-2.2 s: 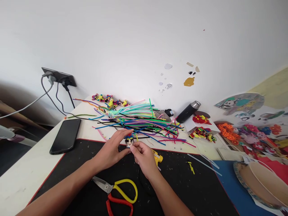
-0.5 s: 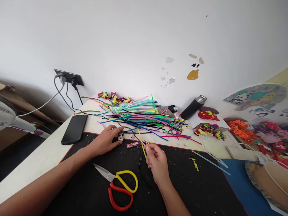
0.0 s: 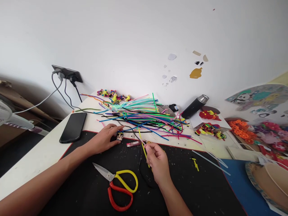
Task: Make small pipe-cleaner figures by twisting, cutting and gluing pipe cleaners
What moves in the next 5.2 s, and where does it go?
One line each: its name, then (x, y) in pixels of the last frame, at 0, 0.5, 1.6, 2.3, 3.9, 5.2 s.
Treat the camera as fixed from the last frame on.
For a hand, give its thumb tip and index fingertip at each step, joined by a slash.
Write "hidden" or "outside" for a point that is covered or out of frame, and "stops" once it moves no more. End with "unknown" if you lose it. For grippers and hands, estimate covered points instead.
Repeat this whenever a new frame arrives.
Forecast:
left hand: (120, 140)/(125, 128) (121, 139)/(125, 127) (112, 125)/(109, 129) (109, 121)/(108, 119) (124, 173)/(135, 172) unknown
right hand: (147, 145)/(144, 149) (150, 141)/(147, 145) (158, 134)/(155, 138) (163, 133)/(160, 136) (158, 160)/(156, 158) (175, 136)/(174, 137)

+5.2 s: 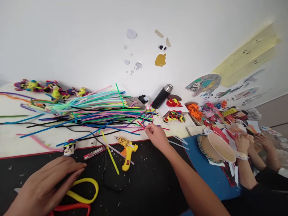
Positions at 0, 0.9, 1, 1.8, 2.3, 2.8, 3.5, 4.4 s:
short red pipe cleaner: (142, 125) (94, 141) (95, 141) (102, 147) (105, 165) (98, 176) (103, 172) (102, 173)
right hand: (146, 129)/(146, 131) (102, 148)/(104, 150) (106, 146)/(107, 148) (113, 144)/(115, 145) (113, 150)/(115, 148) (103, 162)/(107, 158) stops

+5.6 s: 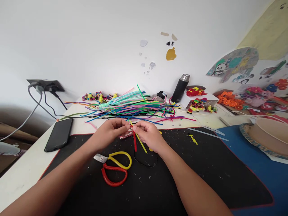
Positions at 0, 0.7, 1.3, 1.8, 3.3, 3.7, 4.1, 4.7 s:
short red pipe cleaner: (135, 140) (132, 145) (136, 142) (132, 142) (133, 152) (131, 147) (132, 142) (137, 142)
left hand: (132, 127)/(129, 131) (128, 132)/(126, 136) (128, 136)/(126, 137) (132, 127)/(129, 131) (126, 141)/(124, 143) (128, 137)/(125, 138) (134, 127)/(129, 131) (131, 135)/(128, 136)
right hand: (131, 127)/(134, 130) (128, 133)/(131, 137) (128, 133)/(132, 137) (129, 130)/(132, 132) (124, 142)/(129, 144) (125, 137)/(130, 140) (129, 129)/(131, 131) (129, 132)/(132, 136)

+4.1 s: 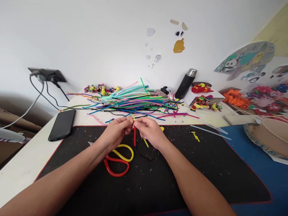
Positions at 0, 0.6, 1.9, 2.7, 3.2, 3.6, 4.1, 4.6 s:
short red pipe cleaner: (135, 136) (140, 136) (140, 138) (140, 139) (140, 140) (140, 138) (137, 137) (139, 134)
left hand: (138, 121)/(133, 125) (135, 129)/(131, 130) (131, 127)/(133, 130) (132, 125)/(130, 128) (131, 134)/(129, 135) (133, 129)/(130, 131) (137, 124)/(133, 126) (134, 119)/(131, 124)
right hand: (133, 123)/(135, 125) (132, 126)/(136, 130) (132, 126)/(135, 130) (132, 127)/(135, 131) (130, 131)/(133, 135) (130, 127)/(134, 131) (132, 123)/(135, 127) (133, 124)/(137, 127)

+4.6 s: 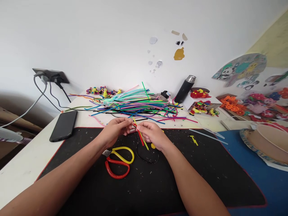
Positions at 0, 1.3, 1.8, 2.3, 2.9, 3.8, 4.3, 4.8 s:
small pink metal clipper: (131, 131) (131, 131) (131, 131) (131, 131) (131, 131) (132, 132) (128, 122) (128, 119)
left hand: (136, 122)/(132, 127) (133, 128)/(134, 129) (132, 128)/(133, 131) (132, 126)/(133, 126) (132, 126)/(133, 126) (130, 132)/(127, 132) (131, 120)/(130, 120) (132, 117)/(129, 125)
right hand: (135, 127)/(138, 130) (135, 128)/(139, 132) (134, 129)/(137, 132) (135, 128)/(138, 131) (134, 127)/(137, 132) (139, 122)/(141, 127) stops

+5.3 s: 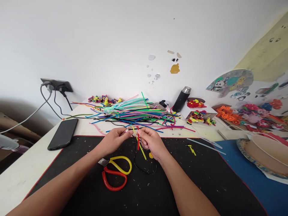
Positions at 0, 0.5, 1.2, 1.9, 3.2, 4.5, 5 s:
short red pipe cleaner: (138, 141) (137, 143) (136, 144) (136, 146) (136, 144) (136, 146) (135, 148)
small pink metal clipper: (132, 133) (131, 134) (130, 136) (130, 135) (129, 136) (129, 142) (129, 142)
left hand: (135, 132)/(124, 139) (135, 135)/(125, 141) (135, 137)/(126, 143) (134, 137)/(126, 143) (130, 139)/(132, 134) (131, 132)/(131, 135) (133, 131)/(130, 137)
right hand: (137, 130)/(139, 135) (135, 132)/(136, 136) (134, 133)/(135, 137) (133, 134)/(135, 139) (134, 133)/(136, 138) (132, 135)/(134, 140) (131, 137)/(134, 142)

